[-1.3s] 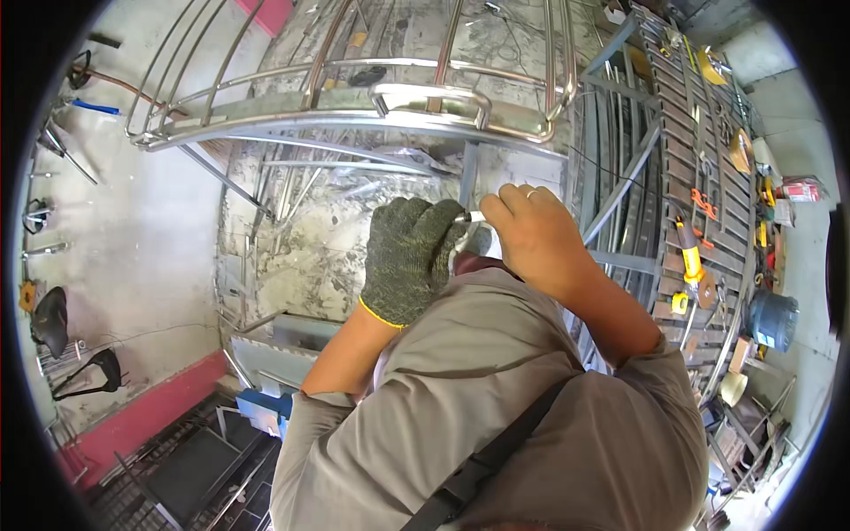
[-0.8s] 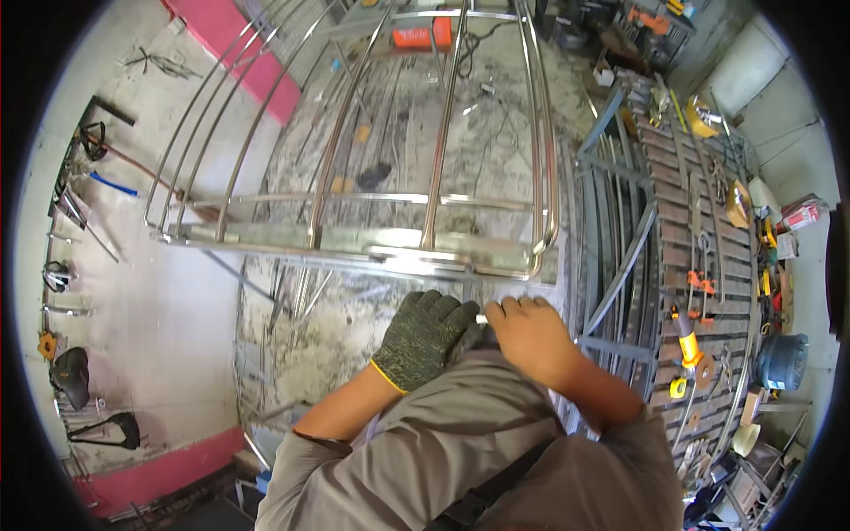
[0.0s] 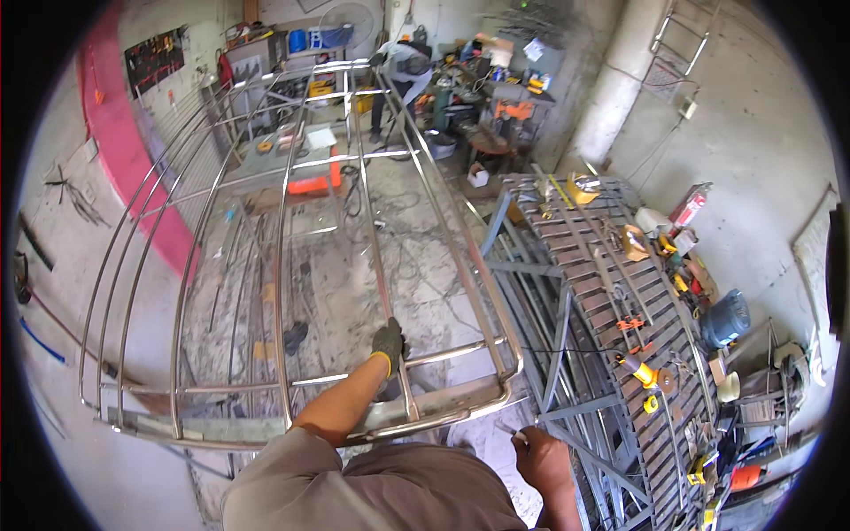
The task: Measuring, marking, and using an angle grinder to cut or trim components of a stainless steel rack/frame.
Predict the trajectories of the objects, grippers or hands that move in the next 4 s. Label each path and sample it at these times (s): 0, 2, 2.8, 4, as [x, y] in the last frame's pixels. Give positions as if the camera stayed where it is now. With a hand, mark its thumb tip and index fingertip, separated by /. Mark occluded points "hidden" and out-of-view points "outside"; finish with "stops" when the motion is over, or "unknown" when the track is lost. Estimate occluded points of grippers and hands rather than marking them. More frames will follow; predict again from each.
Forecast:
white marker pen: [519, 437] [565, 414] [494, 480] [439, 472]
straight stainless steel tube: [376, 259] [376, 295] [396, 364] [392, 356]
left hand: [390, 314]/[401, 331] [382, 315]/[377, 324] [401, 346]/[396, 356] [391, 337]/[393, 343]
right hand: [517, 439]/[523, 440] [567, 418]/[570, 418] [474, 461]/[481, 459] [418, 445]/[428, 438]

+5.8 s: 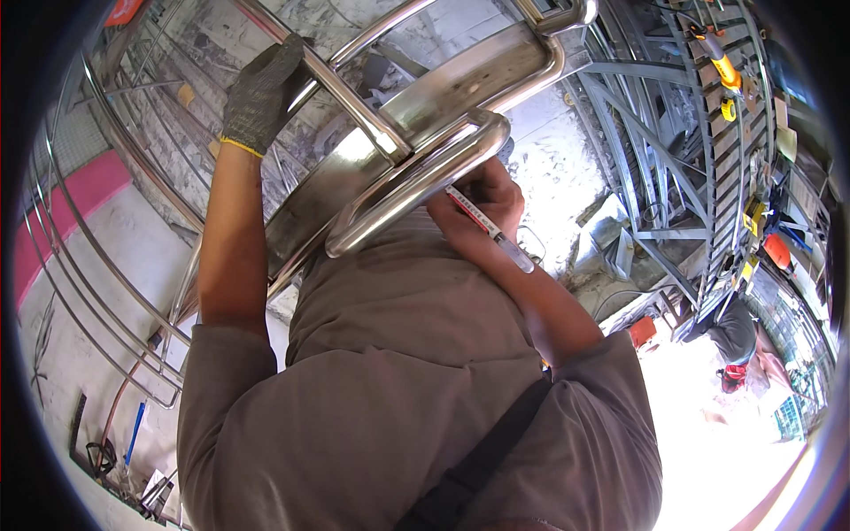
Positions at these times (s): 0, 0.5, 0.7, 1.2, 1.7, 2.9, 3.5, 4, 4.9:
white marker pen: [486, 226] [689, 225] [738, 188] [723, 123] hidden hidden hidden hidden hidden
straight stainless steel tube: [312, 62] [263, 1] [263, 1] [263, 1] [263, 1] [270, 15] outside outside outside
yellow angle grinder: [721, 62] [721, 62] [721, 62] [721, 62] [708, 51] [656, 271] [590, 361] [548, 407] [509, 366]
left hand: [289, 41]/[304, 45] [206, 41]/[189, 31] [201, 24]/[181, 14] [260, 140]/[215, 125] [380, 247]/[318, 237] [335, 90]/[344, 60] [426, 95]/[445, 75] [455, 220]/[498, 202] [406, 323]/[445, 308]
right hand: [431, 188]/[444, 173] [627, 185]/[635, 185] [695, 183]/[705, 184] [703, 122]/[704, 120] [685, 25]/[674, 24] [619, 236]/[627, 219] [562, 289]/[581, 290] [567, 309]/[581, 304] [520, 280]/[524, 270]

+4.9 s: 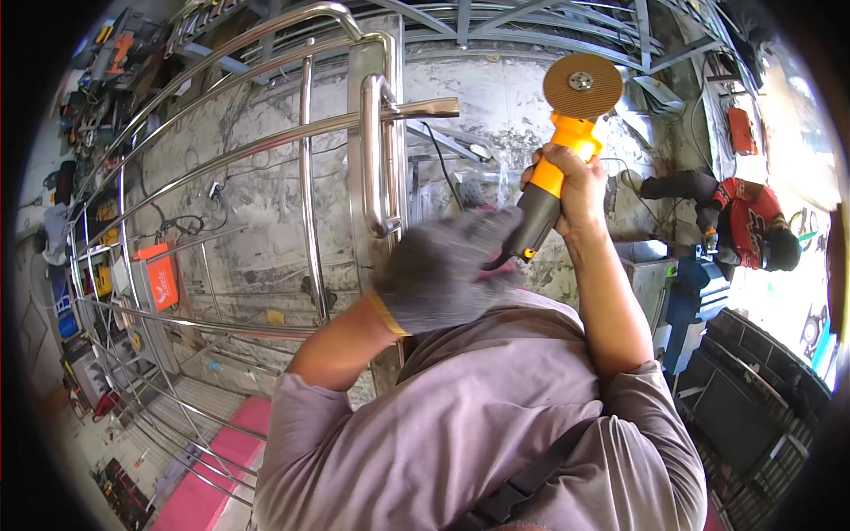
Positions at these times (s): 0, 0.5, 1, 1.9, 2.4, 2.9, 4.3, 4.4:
yellow angle grinder: [558, 166] [590, 173] [624, 164] [660, 149] [697, 431] outside [637, 299] [632, 306]
left hand: [503, 260]/[506, 211] [518, 263]/[534, 210] [567, 225]/[556, 195] [534, 197]/[537, 163] [513, 160]/[509, 153] [666, 79]/[651, 53] [472, 245]/[451, 242] [476, 224]/[456, 220]
right hand: [549, 149]/[549, 143] [589, 156]/[590, 142] [627, 143]/[620, 141] [654, 128]/[667, 139] unknown

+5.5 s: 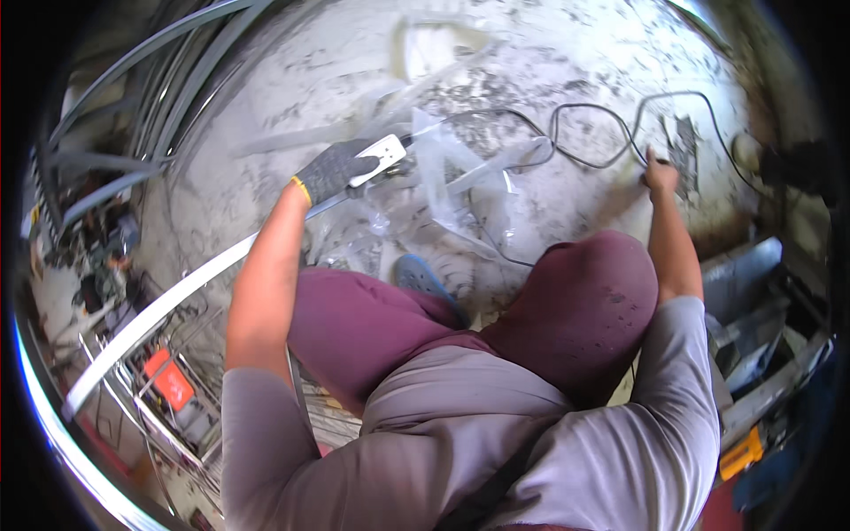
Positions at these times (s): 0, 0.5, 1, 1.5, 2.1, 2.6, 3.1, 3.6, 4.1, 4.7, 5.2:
white power strip: [380, 155] [395, 136] [417, 120] [415, 110] [413, 112] [415, 103] [412, 96] [404, 98] [396, 91] [430, 84] [406, 115]
black power plug with cord: [659, 163] [517, 100] [463, 106] [463, 100] [462, 97] [463, 90] [463, 85] [460, 87] [452, 81] [474, 80] [421, 113]
left hand: [385, 160]/[387, 153] [392, 124]/[401, 131] [404, 143]/[409, 129] [406, 129]/[411, 119] [411, 128]/[411, 125] [411, 119]/[411, 110] [410, 117]/[409, 104] [399, 109]/[404, 95] [403, 109]/[403, 98] [410, 90]/[413, 85] [400, 108]/[380, 99]
right hand: [654, 152]/[660, 167] [499, 116]/[487, 100] [430, 125]/[431, 120] [431, 120]/[433, 116] [432, 117]/[425, 114] [434, 111]/[427, 108] [434, 107]/[428, 102] [419, 100]/[440, 116] [408, 92]/[419, 112] [428, 102]/[437, 101] [721, 455]/[736, 473]

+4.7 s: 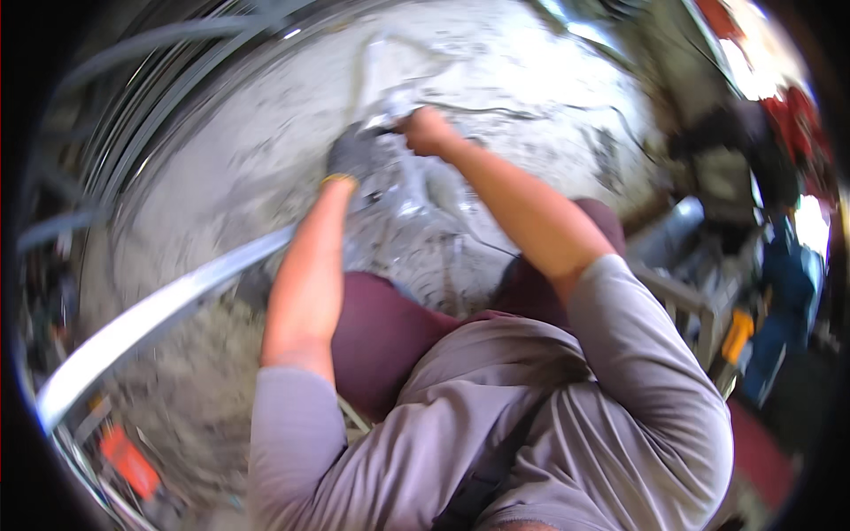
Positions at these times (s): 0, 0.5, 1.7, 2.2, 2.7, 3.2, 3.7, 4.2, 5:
white power strip: [373, 127] [336, 169] [339, 178] [339, 178] [339, 178] [339, 178] [339, 178] [339, 178] hidden
black power plug with cord: [394, 129] [349, 165] hidden hidden hidden hidden hidden hidden hidden
left hand: [356, 134]/[354, 132] [334, 160]/[311, 156] unknown
right hand: [381, 139]/[385, 139] [709, 311]/[730, 310] unknown

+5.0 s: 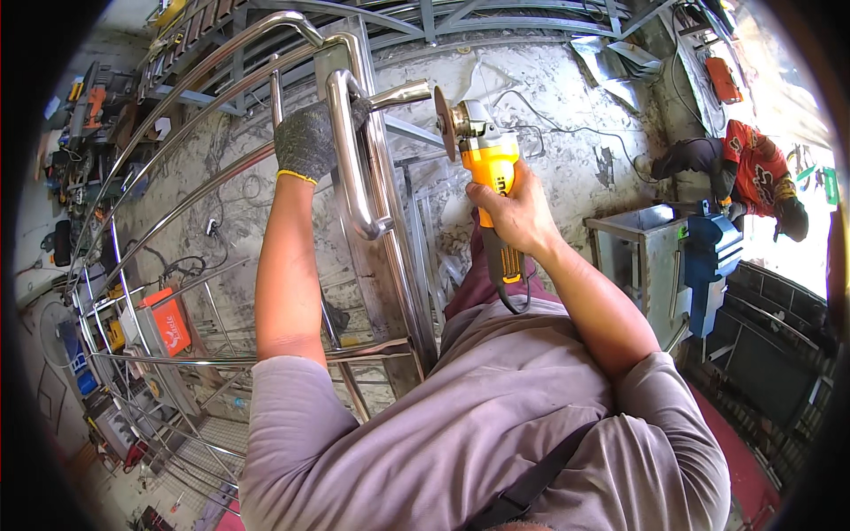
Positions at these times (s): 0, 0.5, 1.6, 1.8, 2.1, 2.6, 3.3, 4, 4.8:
yellow angle grinder: [493, 179] [490, 178] [495, 176] [495, 173] [496, 172] [496, 171] [495, 167] [493, 162] [494, 152]
right hand: [475, 187]/[489, 173] [472, 187]/[484, 173] [476, 183]/[488, 172] [475, 183]/[492, 171] [476, 181]/[494, 169] [476, 179]/[492, 168] [479, 173]/[492, 163] [477, 170]/[489, 158] [473, 163]/[494, 152]

